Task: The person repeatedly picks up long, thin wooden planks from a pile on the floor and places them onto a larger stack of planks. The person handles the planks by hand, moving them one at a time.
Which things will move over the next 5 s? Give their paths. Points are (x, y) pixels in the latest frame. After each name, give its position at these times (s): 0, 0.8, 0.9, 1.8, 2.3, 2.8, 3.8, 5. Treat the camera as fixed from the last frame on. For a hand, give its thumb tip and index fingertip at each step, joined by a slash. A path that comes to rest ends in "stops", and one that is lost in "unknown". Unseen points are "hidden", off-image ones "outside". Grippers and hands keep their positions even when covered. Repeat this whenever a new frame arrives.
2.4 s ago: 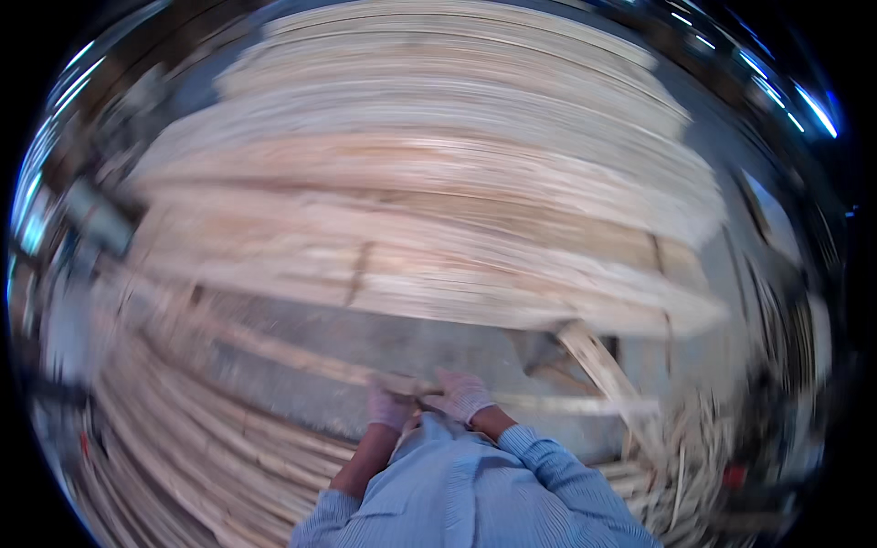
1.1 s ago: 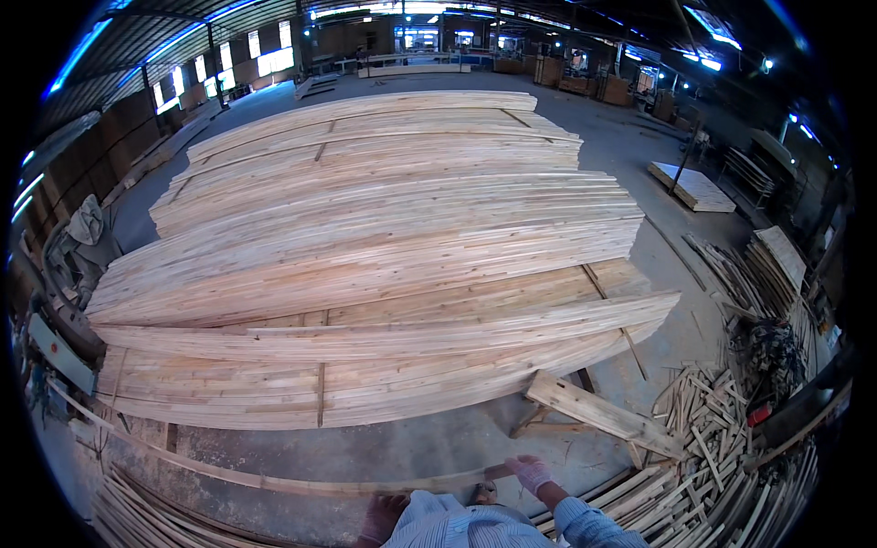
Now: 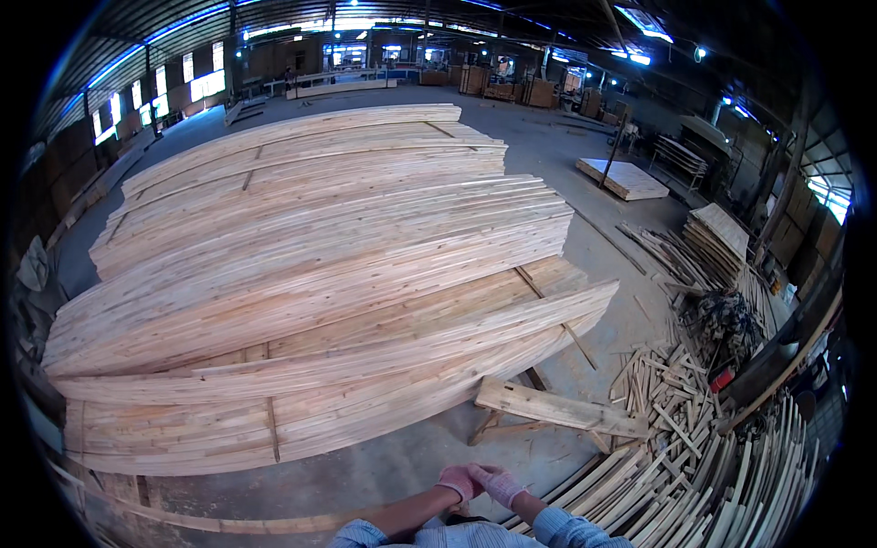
long thin wooden plank: (212, 525) (154, 513) (140, 509) (121, 479) hidden hidden hidden hidden
long thin wooden plank: hidden hidden hidden (360, 352) (353, 361) (348, 421) (263, 476) (381, 509)
left hand: (492, 482)/(488, 477) (343, 519)/(339, 511) (320, 519)/(317, 511) (304, 543)/(306, 540) (330, 514)/(331, 514) (319, 477)/(324, 480) (317, 483)/(332, 473) (291, 515)/(306, 505)
right hand: (471, 467)/(470, 470) (381, 507)/(380, 497) (410, 496)/(405, 490) (429, 368)/(433, 357) (424, 340)/(427, 342) (449, 408)/(455, 406) (543, 470)/(540, 462) (508, 470)/(514, 464)

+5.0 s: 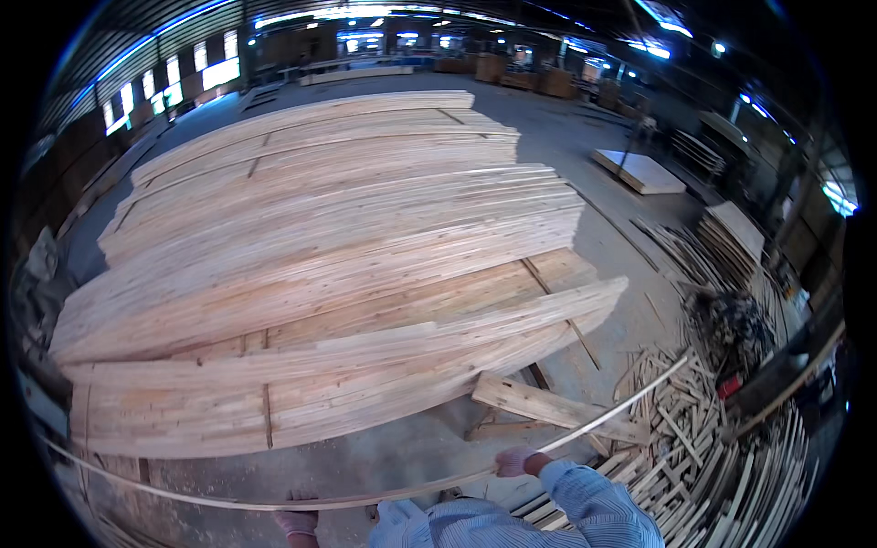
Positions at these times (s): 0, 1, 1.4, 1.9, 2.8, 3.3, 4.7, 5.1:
long thin wooden plank: (363, 501) (360, 514) (263, 516) (220, 486) (227, 506) (216, 500) (255, 497) (220, 495)
left hand: (274, 500)/(288, 492) (317, 507)/(338, 493) (308, 508)/(323, 502) (323, 479)/(338, 469) (353, 487)/(367, 483) (247, 494)/(256, 494) (305, 488)/(321, 484) (259, 488)/(274, 483)
right hand: (496, 474)/(504, 467) (523, 433)/(526, 431) (580, 432)/(586, 426) (554, 420)/(558, 412) (458, 489)/(458, 479) (469, 478)/(470, 467) (374, 491)/(387, 479) (428, 473)/(429, 476)

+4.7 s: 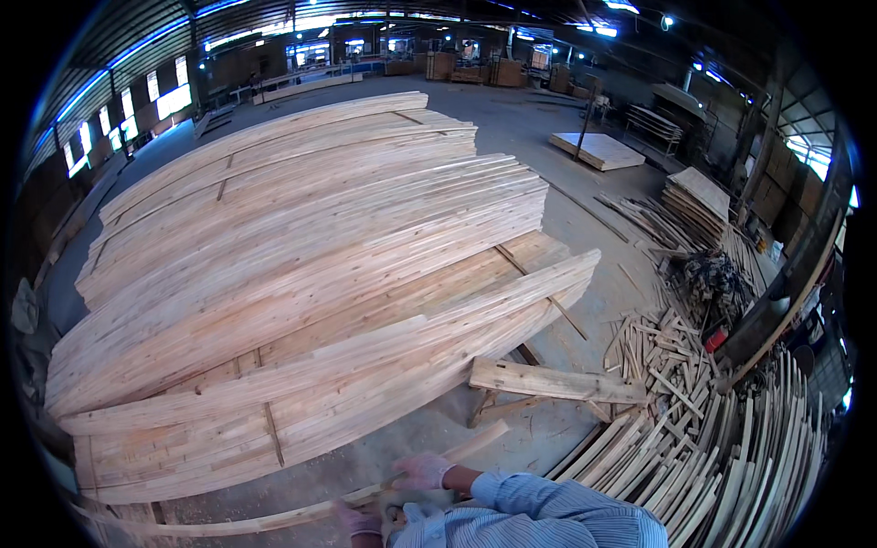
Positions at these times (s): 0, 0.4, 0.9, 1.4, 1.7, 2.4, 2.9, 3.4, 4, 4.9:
long thin wooden plank: (281, 519) (245, 524) (198, 528) (159, 526) hidden hidden hidden hidden hidden hidden
long thin wooden plank: hidden hidden hidden hidden hidden (277, 385) (258, 421) (263, 467) (262, 495) (258, 533)
left hand: (327, 500)/(341, 493) (282, 510)/(295, 502) (311, 508)/(328, 503) (241, 527)/(255, 526) (273, 526)/(288, 529) (341, 511)/(354, 508) (319, 473)/(328, 472) (295, 468)/(314, 454) (303, 504)/(324, 480) (302, 532)/(314, 509)
right hand: (399, 484)/(408, 472) (444, 460)/(445, 463) (357, 506)/(359, 503) (471, 453)/(481, 453) (441, 410)/(451, 407) (400, 340)/(399, 328) (428, 382)/(431, 371) (468, 442)/(461, 435) (479, 456)/(471, 449) (483, 450)/(472, 444)

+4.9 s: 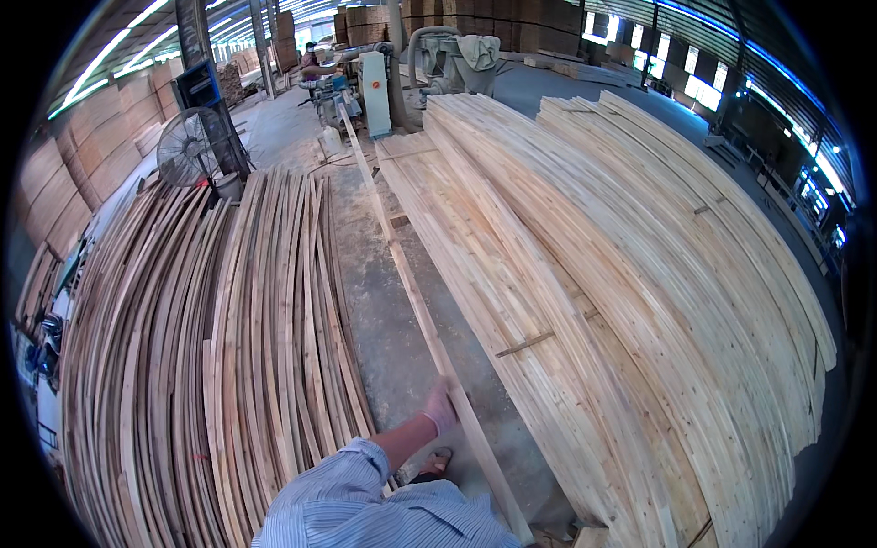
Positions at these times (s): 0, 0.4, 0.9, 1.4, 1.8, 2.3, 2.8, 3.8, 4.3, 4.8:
long thin wooden plank: (432, 336) (429, 326) (424, 300) (444, 357) (446, 361) (432, 332) (422, 296) hidden hidden (418, 129)
long thin wooden plank: hidden hidden hidden hidden hidden hidden hidden (628, 434) (626, 441) (528, 365)
left hand: (441, 379)/(466, 392) (461, 405)/(481, 418) (421, 301)/(441, 316) (476, 431)/(487, 452) (478, 443)/(483, 452) (460, 407)/(467, 420) (469, 447)/(473, 465) (443, 377)/(442, 388) (470, 383)/(466, 395) (503, 395)/(503, 406)
right hand: (521, 547)/(528, 536) (539, 547)/(543, 540) outside (508, 515)/(518, 522) (552, 540)/outside (556, 543)/(541, 534) (483, 460)/(490, 447) (622, 457)/(633, 460) (630, 458)/(631, 461) (572, 500)/(577, 502)

